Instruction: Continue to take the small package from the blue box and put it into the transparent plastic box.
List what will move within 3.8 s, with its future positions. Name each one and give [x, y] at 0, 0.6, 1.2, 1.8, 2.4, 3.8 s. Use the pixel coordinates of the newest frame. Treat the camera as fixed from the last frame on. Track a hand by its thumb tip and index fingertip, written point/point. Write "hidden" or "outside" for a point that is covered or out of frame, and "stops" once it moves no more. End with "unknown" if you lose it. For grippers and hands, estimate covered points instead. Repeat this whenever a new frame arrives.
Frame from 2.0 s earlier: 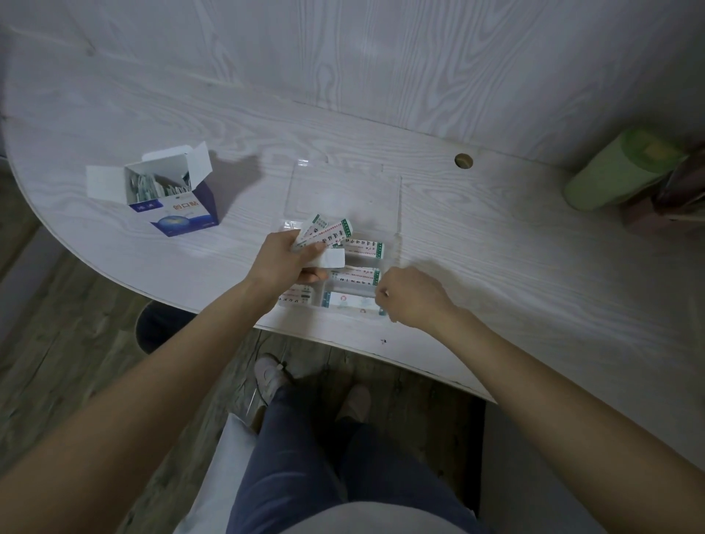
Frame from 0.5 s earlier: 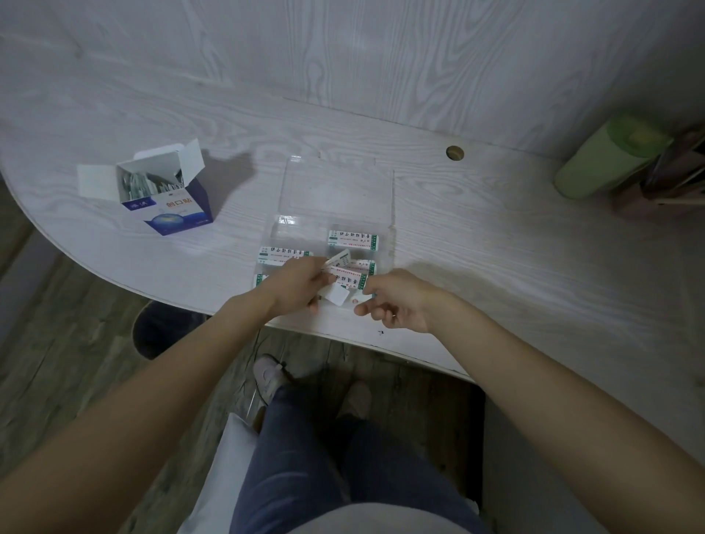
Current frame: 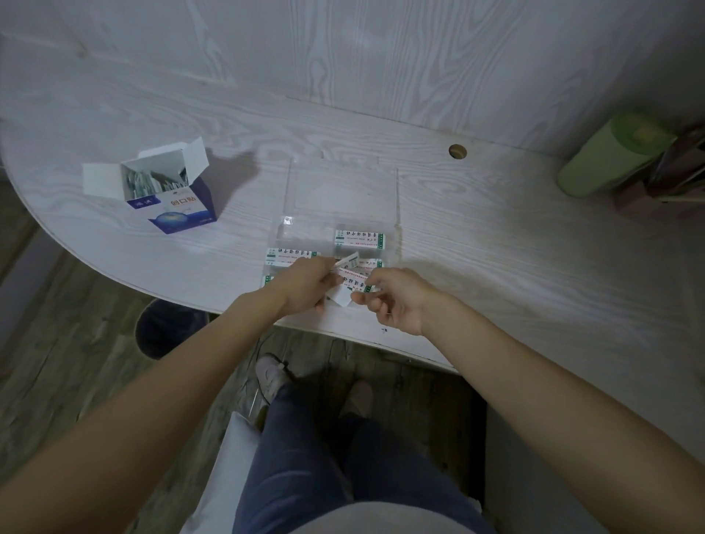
bunch of white and green bandage packets: [346, 277] [351, 279] [354, 279] [357, 283] [360, 242] [338, 232]
white and green bandage packet: [355, 281] [363, 283] [372, 281] [376, 288] [394, 235] [355, 203]
left hand: [339, 273]/[337, 288] [343, 274]/[343, 287] [345, 275]/[346, 285] [347, 277]/[346, 290] [354, 241]/[357, 251] [334, 236]/[341, 241]
right hand: [366, 287]/[358, 282] [373, 288]/[367, 286] [371, 289]/[363, 289] [379, 296]/[368, 295] [402, 245]/[394, 248] [365, 273]/[358, 276]

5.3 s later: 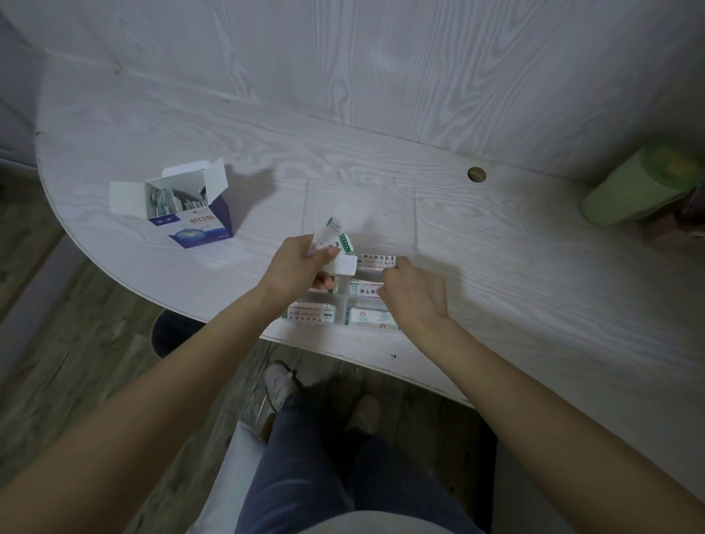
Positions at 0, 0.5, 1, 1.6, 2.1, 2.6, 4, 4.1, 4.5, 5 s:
bunch of white and green bandage packets: [334, 247] [329, 246] [332, 243] [357, 273] [355, 274] [355, 268] [331, 247] [333, 249] [346, 248] [367, 264]
white and green bandage packet: hidden hidden hidden [359, 260] [366, 264] [371, 269] [367, 288] [368, 288] [375, 289] [375, 289]
left hand: [334, 246]/[336, 254] [329, 246]/[331, 253] [333, 243]/[336, 251] [367, 278]/[371, 285] [359, 257]/[365, 279] [359, 262]/[362, 267] [329, 239]/[336, 245] [332, 241]/[338, 244] [346, 238]/[353, 247] [362, 263]/[365, 270]
right hand: [398, 283]/[392, 285] [376, 277]/[373, 283] [372, 271]/[373, 283] [364, 252]/[363, 239] [364, 251]/[371, 255] [371, 267]/[375, 263] [389, 278]/[383, 283] [392, 282]/[384, 285] [369, 255]/[368, 259] [381, 259]/[383, 260]

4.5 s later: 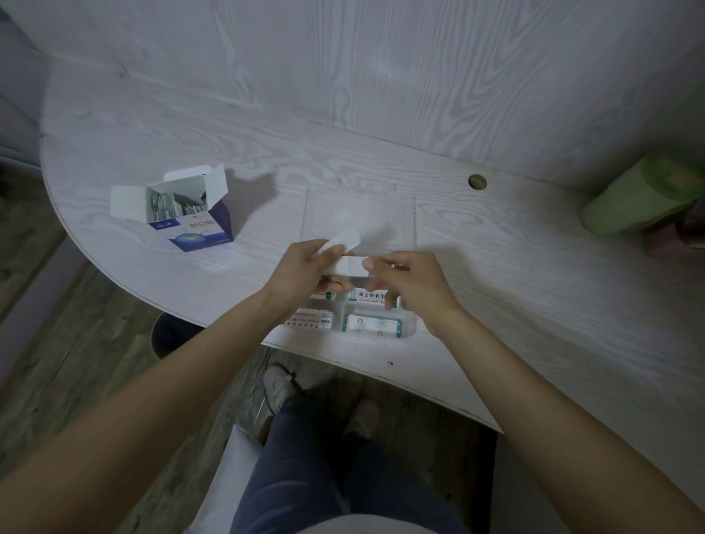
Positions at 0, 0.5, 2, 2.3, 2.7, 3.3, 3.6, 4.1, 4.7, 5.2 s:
bunch of white and green bandage packets: [345, 254] [366, 271] [373, 296] stops
fanned stack of bandage packets: hidden hidden hidden hidden hidden hidden hidden hidden [183, 167] [249, 186]
left hand: [344, 246]/[351, 254] [360, 270]/[363, 277] [356, 284]/[354, 279] [360, 280]/[357, 267] [224, 215]/[217, 197] [167, 227]/[178, 193] [167, 228]/[175, 200] [166, 230]/[172, 207] [172, 186]/[169, 154] [251, 179]/[264, 199]
right hand: [366, 263]/[365, 267] [379, 267]/[380, 268] [395, 287]/[393, 289] [383, 267]/[390, 278] [274, 199]/[278, 210] [187, 193]/[197, 190] [193, 201]/[197, 193] [195, 202]/[204, 191] [204, 156]/[213, 174] [267, 170]/[256, 165]

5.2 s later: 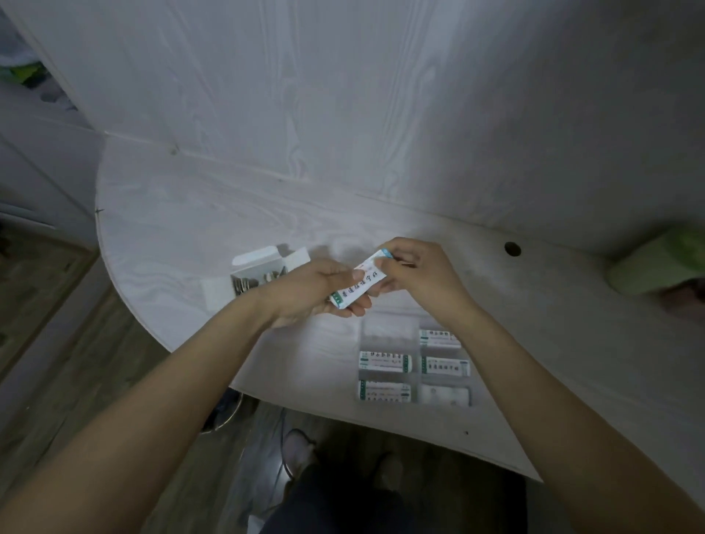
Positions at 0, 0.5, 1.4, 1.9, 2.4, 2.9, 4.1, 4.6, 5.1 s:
fanned stack of bandage packets: [360, 280] [432, 306] [432, 309] [417, 315] [425, 318] [392, 302] [424, 343] stops
white and green bandage packet: hidden hidden [442, 337] [440, 360] stops
white and blue bandage packet: hidden hidden [460, 320] [440, 324] [449, 331] [429, 332] [444, 396] [438, 397] [444, 397]
left hand: [362, 273]/[374, 291] [440, 323]/[442, 308] [449, 332]/[435, 311] [430, 330]/[420, 313] [437, 337]/[428, 318] [395, 315]/[396, 302] [421, 356]/[427, 349] stops
right hand: [376, 264]/[369, 262] [450, 319]/[456, 299] [475, 339]/[479, 331] [470, 355]/[463, 349] [459, 335]/[451, 330] [440, 323]/[442, 322] [476, 388]/[463, 394] [453, 386]/[435, 378] [445, 385]/[429, 377]

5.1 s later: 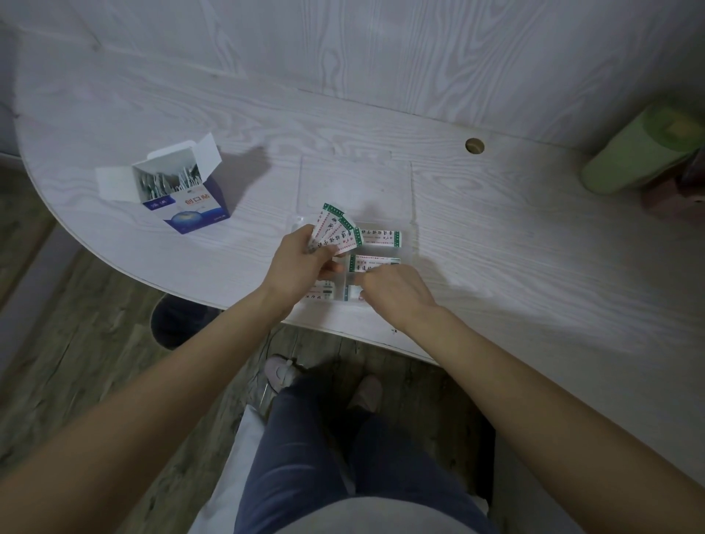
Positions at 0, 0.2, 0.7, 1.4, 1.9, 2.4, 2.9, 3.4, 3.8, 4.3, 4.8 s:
fanned stack of bandage packets: [334, 230] [335, 229] [352, 223] [319, 210] [276, 199] [240, 191] [253, 189] [255, 185] [256, 185] [270, 188] [250, 175]
pair of white and green bandage packets: hidden hidden hidden [333, 239] [325, 222] [311, 230] [306, 235] [294, 230] [296, 233] [305, 228] [305, 228]
white and green bandage packet: hidden hidden hidden hidden [284, 211] [248, 203] [260, 202] [262, 199] [263, 199] [276, 206] [309, 216]
left hand: [332, 245]/[337, 238] [333, 244]/[338, 236] [357, 241]/[362, 232] [326, 228]/[326, 210] [280, 206]/[281, 199] [245, 203]/[248, 202] [255, 199]/[258, 195] [259, 193]/[260, 188] [260, 194]/[260, 189] [278, 198]/[281, 190] [255, 190]/[259, 186]
right hand: [372, 283]/[359, 277] [370, 275]/[363, 277] [374, 233]/[388, 234] [352, 226]/[358, 227] [346, 217]/[339, 204] [333, 221]/[329, 224] [337, 233]/[324, 230] [332, 226]/[322, 239] [331, 230]/[319, 237] [292, 192]/[290, 186] [324, 215]/[322, 209]

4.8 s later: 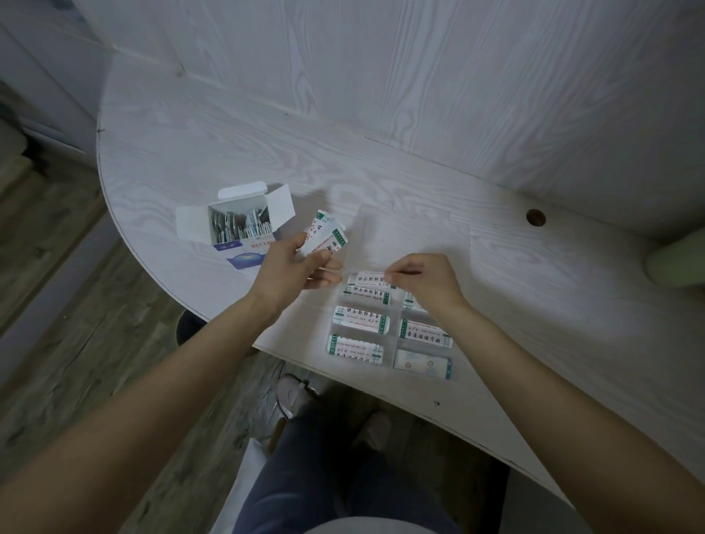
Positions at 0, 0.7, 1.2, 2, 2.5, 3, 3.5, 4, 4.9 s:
fanned stack of bandage packets: [324, 236] [324, 239] [336, 242] [321, 232] [323, 232] [337, 241] [371, 251] [390, 266] [400, 273]
white and green bandage packet: [371, 280] [355, 292] [368, 293] hidden hidden hidden hidden hidden hidden
white and green bandage packet: [332, 242] [332, 247] [345, 251] [370, 291] [364, 293] [372, 295] [372, 295] hidden hidden
white and green bandage packet: hidden hidden hidden hidden hidden [347, 245] [380, 270] [404, 294] [430, 319]
left hand: [325, 251]/[331, 247] [326, 257]/[329, 252] [345, 260]/[345, 254] [319, 241]/[327, 249] [321, 241]/[331, 249] [338, 250]/[345, 251] [364, 256]/[375, 264] [396, 283]/[400, 274] [404, 283]/[412, 293]
right hand: [385, 278]/[385, 273] [356, 284]/[374, 294] [368, 262]/[364, 258] [398, 281]/[390, 291] [403, 291]/[389, 297] [366, 251]/[362, 249] [395, 264]/[394, 259] [418, 285]/[418, 274] [445, 321]/[446, 310]

